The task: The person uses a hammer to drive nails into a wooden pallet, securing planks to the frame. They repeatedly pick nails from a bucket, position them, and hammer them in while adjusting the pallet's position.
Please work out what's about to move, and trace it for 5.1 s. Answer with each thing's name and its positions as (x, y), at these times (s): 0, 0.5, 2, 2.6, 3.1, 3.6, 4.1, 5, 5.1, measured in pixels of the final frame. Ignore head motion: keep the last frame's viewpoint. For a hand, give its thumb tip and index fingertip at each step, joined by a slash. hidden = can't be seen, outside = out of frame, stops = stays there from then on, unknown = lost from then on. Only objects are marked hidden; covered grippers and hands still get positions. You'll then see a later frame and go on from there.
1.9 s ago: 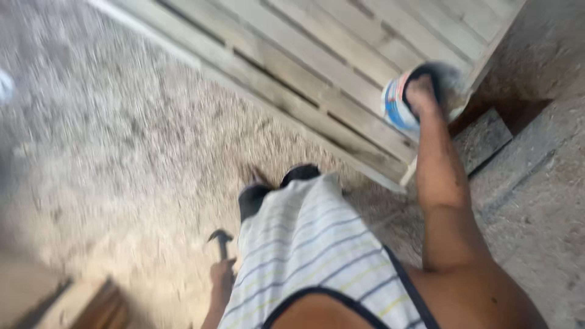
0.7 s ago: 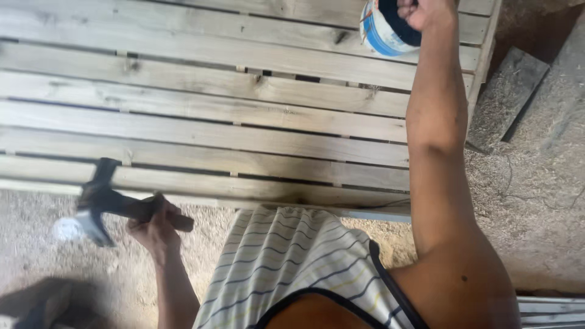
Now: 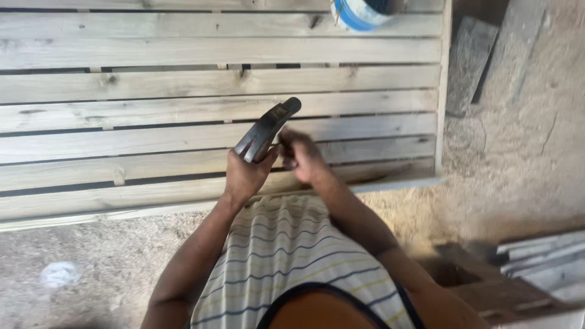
claw hammer: (263, 137) (222, 168) (314, 111) (312, 63) (336, 49) (323, 68) (333, 98) (309, 115) (309, 113)
small nail: hidden hidden (314, 134) (338, 51) stops
left hand: (277, 148)/(269, 141) (241, 175)/(237, 176) (318, 126)/(311, 134) (324, 79)/(312, 85) (337, 67)/(325, 68) (336, 90)/(330, 98) (337, 116)/(331, 121) (319, 133)/(313, 139) (320, 134)/(313, 140)
right hand: (293, 124)/(290, 133) (384, 10)/(376, 13) (315, 139)/(312, 135) (339, 51)/(338, 51) (341, 53)/(340, 60) (370, 50)/(360, 61) (361, 75)/(341, 90) (322, 122)/(317, 127) (325, 115)/(320, 117)

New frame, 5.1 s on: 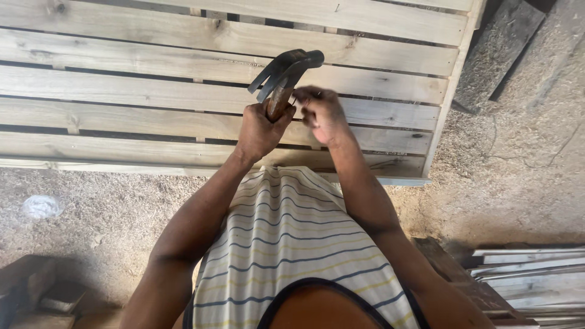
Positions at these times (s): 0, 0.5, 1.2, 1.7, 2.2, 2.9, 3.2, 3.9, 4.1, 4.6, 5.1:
claw hammer: (283, 84) (268, 80) (296, 73) (294, 90) (278, 83) (303, 57) (322, 60) (322, 54) (323, 63) (305, 79) (300, 84)
small nail: hidden hidden hidden (286, 115) (315, 89) (333, 42) hidden hidden hidden hidden hidden
small nail: hidden hidden hidden hidden hidden hidden hidden hidden hidden (307, 113) (329, 72)
left hand: (292, 111)/(285, 117) (285, 103)/(280, 106) (301, 109)/(295, 111) (288, 117)/(281, 116) (283, 108)/(275, 116) (308, 87)/(294, 93) (321, 77)/(308, 81) (322, 87)/(311, 88) (322, 94)/(317, 92) (303, 108)/(294, 113) (304, 106)/(292, 112)
right hand: (305, 89)/(300, 91) outside/(359, 5) (327, 68)/(304, 69) (292, 111)/(289, 108) (325, 85)/(318, 86) (336, 47)/(337, 44) (342, 48)/(337, 50) (370, 58)/(320, 63) (357, 74)/(307, 84) (307, 114)/(305, 111) (334, 72)/(331, 72)

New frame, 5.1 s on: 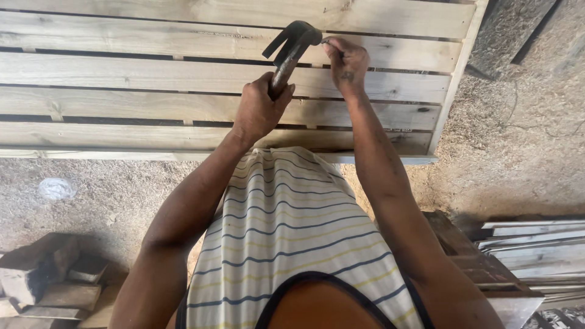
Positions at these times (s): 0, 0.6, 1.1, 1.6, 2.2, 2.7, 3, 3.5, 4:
claw hammer: (289, 59) (316, 65) (306, 63) (305, 69) (302, 79) (299, 83) (289, 97) (307, 100) (312, 99)
small nail: hidden hidden hidden hidden hidden (312, 105) (323, 84) hidden hidden
left hand: (293, 85)/(281, 91) (308, 85)/(299, 76) (306, 98)/(297, 99) (306, 106)/(307, 104) (303, 113)/(303, 113) (305, 113)/(296, 121) (294, 118)/(280, 123) (301, 124)/(289, 125) (307, 125)/(297, 126)
right hand: (329, 42)/(327, 42) (339, 48)/(338, 50) (368, 70)/(308, 68) (348, 83)/(289, 90) (325, 95)/(292, 107) (323, 104)/(320, 105) (329, 84)/(327, 81) (333, 84)/(332, 90) (353, 96)/(319, 97)

